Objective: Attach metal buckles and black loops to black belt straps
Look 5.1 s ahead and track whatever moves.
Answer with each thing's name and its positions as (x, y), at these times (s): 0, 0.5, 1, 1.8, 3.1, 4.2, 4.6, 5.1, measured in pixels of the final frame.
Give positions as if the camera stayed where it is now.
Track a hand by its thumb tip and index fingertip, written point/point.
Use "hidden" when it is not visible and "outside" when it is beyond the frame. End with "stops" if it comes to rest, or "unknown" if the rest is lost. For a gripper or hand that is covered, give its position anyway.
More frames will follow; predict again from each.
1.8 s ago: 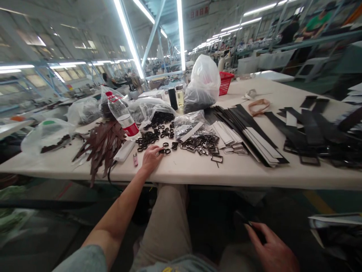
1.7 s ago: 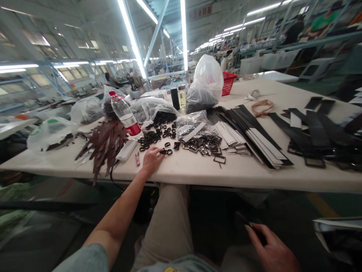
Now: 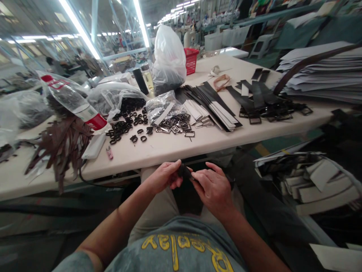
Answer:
black belt strap: (192, 174) (195, 176) (194, 178) (199, 187) (205, 183) (203, 185) (203, 180) (203, 178)
rectangular metal buckle: (189, 134) (189, 134) (189, 134) (189, 134) (185, 145) (186, 160) (197, 163) (203, 178)
left hand: (182, 161)/(191, 173) (187, 168)/(190, 166) (184, 167)/(189, 166) (199, 183)/(192, 187) (185, 150)/(187, 150) (186, 158)/(183, 158) (191, 162)/(191, 164) (201, 177)/(199, 178)
right hand: (193, 177)/(191, 179) (194, 176)/(192, 178) (196, 184)/(196, 187) (197, 188)/(198, 194) (205, 180)/(205, 187) (208, 186)/(208, 196) (207, 181)/(207, 190) (206, 182)/(203, 187)

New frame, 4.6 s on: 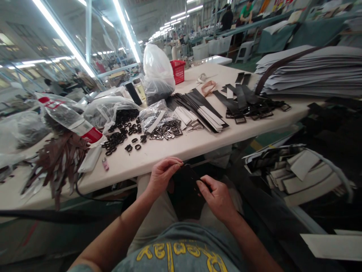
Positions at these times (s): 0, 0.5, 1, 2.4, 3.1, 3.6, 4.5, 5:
black belt strap: (193, 181) (193, 179) (189, 182) (190, 179) (190, 181) (189, 188) (187, 136) (178, 151)
rectangular metal buckle: (186, 165) (194, 179) (194, 185) (192, 181) (192, 182) (183, 186) (176, 178) (173, 174)
left hand: (180, 165)/(180, 167) (191, 178)/(190, 180) (184, 187)/(188, 187) (189, 176)/(188, 175) (186, 180)/(189, 178) (178, 200)/(187, 176) (166, 183)/(168, 184) (176, 179)/(177, 178)
right hand: (197, 182)/(199, 191) (197, 183)/(195, 188) (198, 191)/(194, 191) (191, 187)/(193, 193) (191, 188)/(195, 197) (185, 189)/(187, 197) (167, 169)/(169, 173) (170, 184)/(169, 176)

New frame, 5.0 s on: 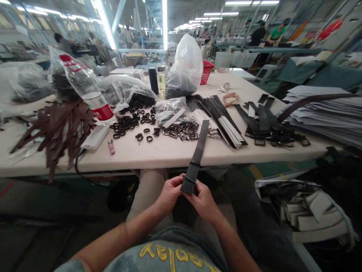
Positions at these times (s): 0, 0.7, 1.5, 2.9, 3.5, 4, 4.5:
black belt strap: (197, 157) (202, 156) (203, 152) (203, 154) (207, 156) (207, 158) (209, 158)
black belt loop: (195, 164) (200, 164) (204, 161) (201, 162) (204, 164) (203, 166) (205, 167)
rectangular metal buckle: (189, 181) (197, 180) (201, 184) (194, 183) hidden hidden hidden
black belt loop: (149, 138) (149, 138) (149, 138) (195, 169) (197, 176) (198, 177) (204, 181)
left hand: (190, 186)/(189, 184) (197, 186)/(196, 183) (163, 157)/(164, 162) (193, 174)/(189, 172) (198, 175)/(196, 173) (201, 175)/(199, 173) (206, 185)/(204, 178)
right hand: (183, 189)/(181, 180) (197, 180)/(186, 177) (203, 173)/(197, 176) (196, 177)/(190, 183) (196, 181)/(191, 184) (196, 184)/(192, 191) (198, 186)/(194, 192)

